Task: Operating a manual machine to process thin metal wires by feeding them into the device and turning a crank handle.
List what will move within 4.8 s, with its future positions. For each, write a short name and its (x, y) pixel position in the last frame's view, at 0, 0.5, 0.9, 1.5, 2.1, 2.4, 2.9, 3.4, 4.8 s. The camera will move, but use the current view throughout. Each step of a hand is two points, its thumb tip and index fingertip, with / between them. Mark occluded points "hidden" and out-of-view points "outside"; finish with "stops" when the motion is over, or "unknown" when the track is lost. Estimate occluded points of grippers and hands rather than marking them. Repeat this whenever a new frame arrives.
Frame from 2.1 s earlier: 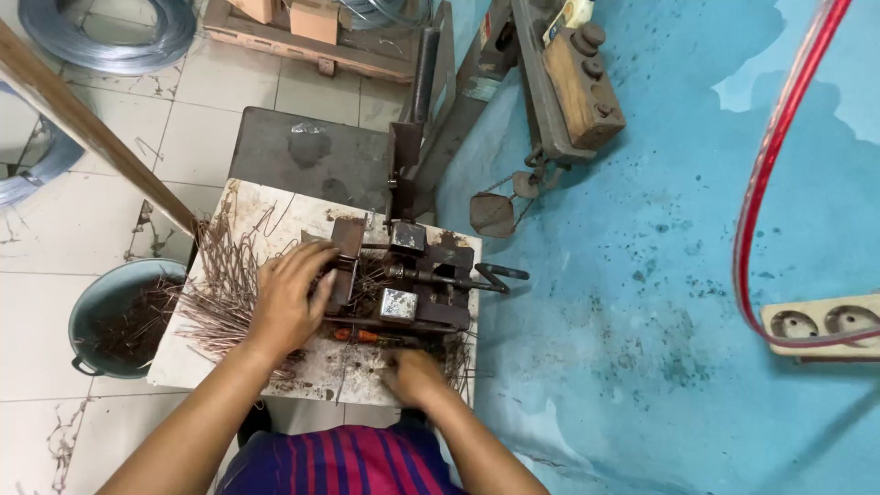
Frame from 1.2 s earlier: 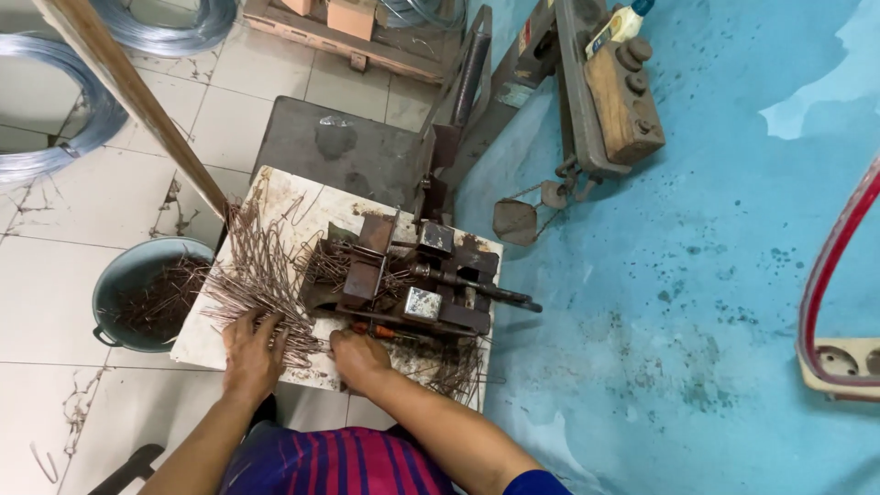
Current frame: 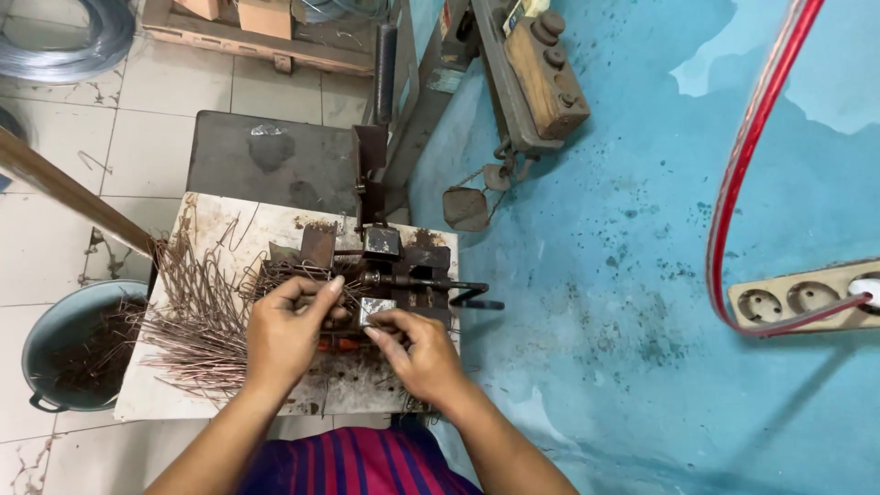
black metal crank handle: (470, 298) (470, 298) (470, 298) (470, 298) (469, 318) (467, 282) (467, 322) (500, 374) (500, 233)
clamp lever with black grip: (382, 99) (382, 99) (382, 99) (382, 99) (382, 99) (382, 99) (382, 99) (383, 108) (390, 338)
thin copper wire piece: (355, 302) (359, 277) (356, 276) hidden hidden hidden hidden hidden hidden
left hand: (339, 284)/(335, 295) (309, 281)/(315, 296) (338, 309)/(333, 275) (333, 294)/(336, 289) (322, 291)/(334, 278) (325, 301)/(340, 250) (343, 303)/(350, 248) (415, 90)/(393, 57) (423, 366)/(399, 375)
right hand: (373, 331)/(370, 319) (411, 286)/(409, 287) (387, 275)/(386, 274) (328, 358)/(336, 341) (456, 307)/(461, 307) (454, 298)/(455, 259) (445, 354)/(453, 323) (487, 396)/(477, 369) (522, 233)/(532, 218)

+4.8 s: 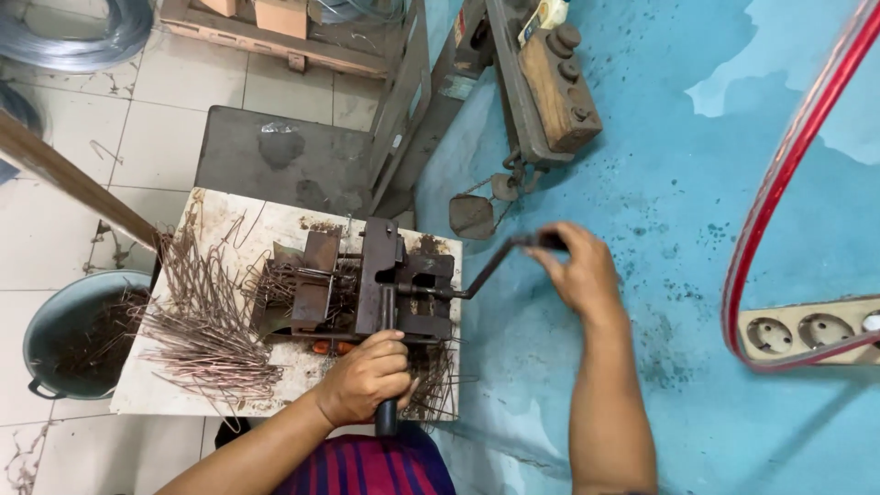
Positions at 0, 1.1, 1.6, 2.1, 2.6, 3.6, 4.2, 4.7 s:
black metal crank handle: (503, 254) (450, 342) (446, 284) (487, 238) (460, 323) (497, 392) (473, 315) (473, 315)
clamp lever with black grip: (388, 351) (386, 348) (386, 341) (386, 343) (392, 338) (395, 109) stops
left hand: (420, 383)/(395, 390) (416, 378)/(392, 385) (415, 372)/(392, 380) (416, 379)/(392, 385) (430, 365)/(406, 371) (391, 177)/(388, 142) (240, 397)/(229, 380) (242, 389)/(232, 374)
right hand: (526, 251)/(537, 236) (467, 404)/(466, 395) (447, 303)/(455, 309) (516, 229)/(519, 216) (442, 363)/(444, 355) (461, 383)/(479, 363) (270, 390)/(279, 379) (288, 385)/(284, 380)

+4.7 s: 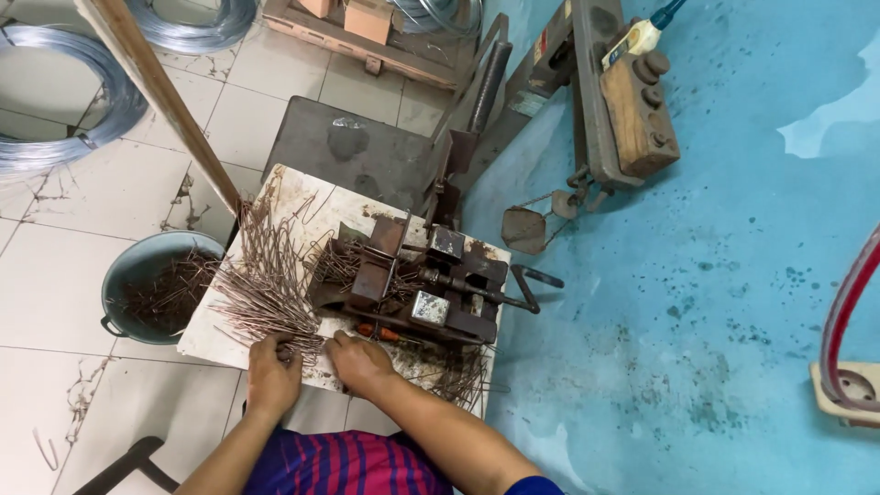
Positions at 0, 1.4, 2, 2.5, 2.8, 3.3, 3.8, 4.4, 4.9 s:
black metal crank handle: (525, 282) (525, 282) (525, 282) (525, 282) (525, 282) (525, 282) (525, 282) (537, 313) (539, 315)
thin copper wire piece: hidden (429, 352) (441, 325) (432, 289) (436, 272) (427, 275) hidden hidden hidden
left hand: (296, 353)/(289, 337) (302, 356)/(306, 332) (436, 314)/(433, 314) (405, 279)/(402, 293) (410, 297)/(405, 264) (412, 291)/(410, 263) (388, 281)/(400, 274) (390, 286)/(412, 255) (396, 295)/(423, 245)
right hand: (337, 357)/(333, 352) (436, 356)/(436, 359) (452, 338)/(454, 323) (473, 310)/(472, 309) (465, 280)/(469, 280) (443, 281)/(446, 283) (508, 325)/(515, 314) (508, 322)/(510, 321) (499, 337)/(507, 309)

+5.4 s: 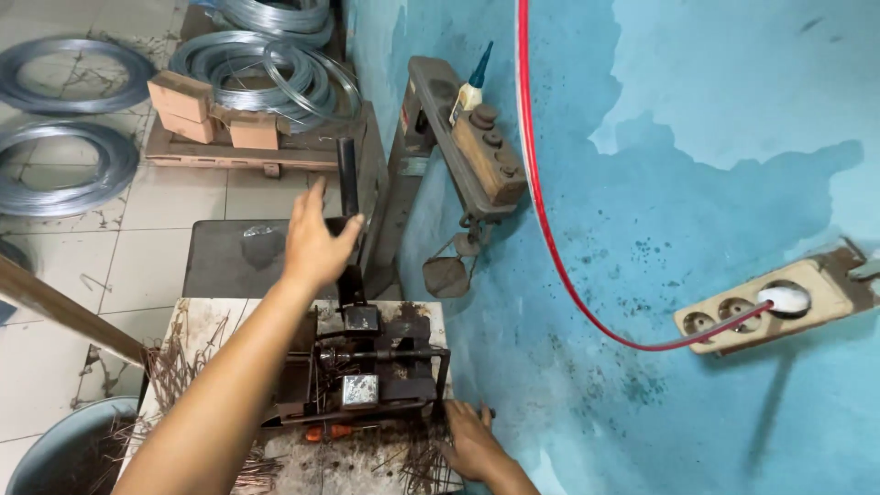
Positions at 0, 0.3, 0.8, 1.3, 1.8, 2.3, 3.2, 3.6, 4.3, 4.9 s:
black metal crank handle: (441, 391) (453, 394) (424, 302) (409, 343) (427, 352) (422, 299) (424, 357) (421, 341) (471, 416) (406, 379)
clamp lever with black grip: (351, 206) (352, 216) (366, 402) (367, 401) (371, 404) (367, 404) (370, 408) (371, 405) (370, 290) (350, 194)
left hand: (359, 218)/(319, 180) (379, 192)/(363, 170) (391, 433)/(380, 434) (397, 434)/(379, 436) (401, 433)/(383, 435) (399, 432)/(381, 434) (398, 436)/(383, 438) (402, 442)/(386, 439) (402, 275)/(376, 273) (337, 280)/(332, 245)
right hand: (434, 441)/(444, 401) (476, 450)/(474, 432) (439, 287)/(438, 271) (488, 428)/(481, 422) (443, 406)/(450, 400) (441, 288)/(442, 279) (446, 399)/(448, 395) (498, 394)/(500, 380) (503, 459)/(502, 442) (421, 445)/(438, 443)

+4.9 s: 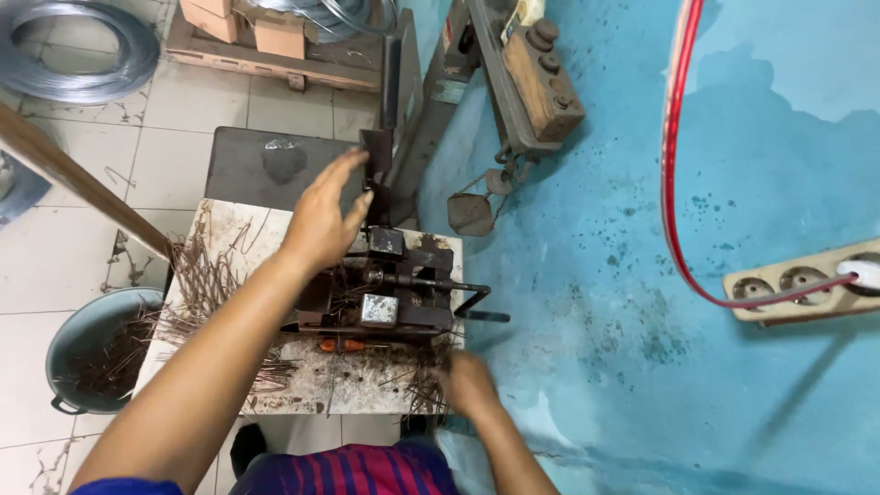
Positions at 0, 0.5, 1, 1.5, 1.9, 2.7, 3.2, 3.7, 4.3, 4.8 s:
black metal crank handle: (469, 308) (469, 308) (469, 308) (469, 308) (469, 308) (469, 308) (469, 308) (469, 308) (460, 269) (461, 303)
thin copper wire piece: hidden hidden hidden (349, 351) (405, 307) (365, 269) (358, 277) hidden hidden hidden
left hand: (367, 195)/(365, 155) (253, 383)/(241, 367) (258, 373)/(246, 364) (303, 352)/(290, 336) (399, 291)/(400, 298) (333, 282)/(326, 266) (348, 291)/(344, 269) (337, 303)/(338, 281) (329, 299)/(344, 257) (340, 298)/(350, 250)
right hand: (430, 370)/(446, 372) (285, 380)/(285, 373) (316, 374)/(305, 368) (385, 358)/(386, 356) (409, 325)/(411, 311) (404, 273)/(403, 272) (381, 290)/(380, 292) (483, 312)/(497, 295) (455, 294)/(454, 270) (448, 354)/(460, 325)

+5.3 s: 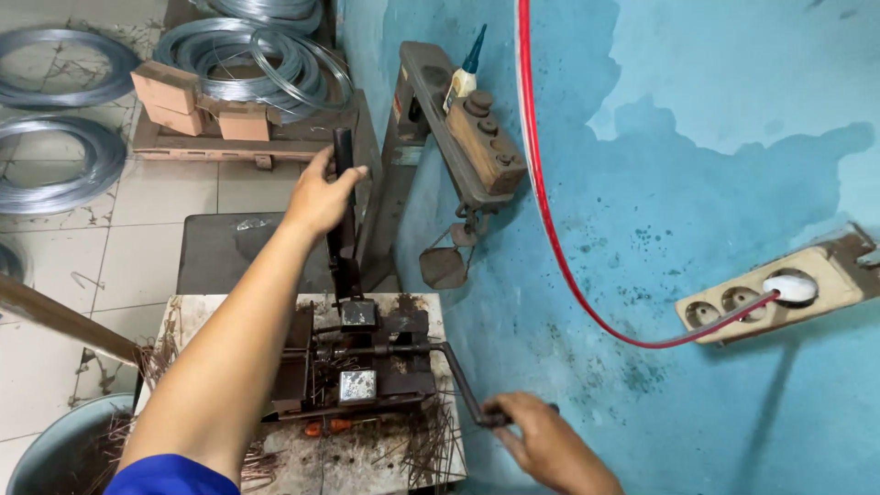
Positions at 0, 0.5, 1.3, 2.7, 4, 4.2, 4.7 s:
black metal crank handle: (467, 393) (432, 306) (430, 315) (439, 353) (467, 390) (468, 391) (452, 364)
clamp lever with black grip: (345, 193) (366, 400) (365, 404) (367, 396) (361, 252) (347, 207) (338, 184)
left hand: (361, 169)/(335, 147) (398, 429)/(379, 432) (398, 430)/(375, 443) (402, 419)/(380, 434) (389, 231)/(372, 241) (369, 203)/(343, 191) (317, 311)/(321, 291)
right hand: (495, 433)/(485, 411) (435, 292)/(437, 279) (433, 299)/(432, 290) (462, 376)/(460, 383) (474, 416)/(487, 431) (474, 411)/(482, 431) (456, 401)/(463, 397)

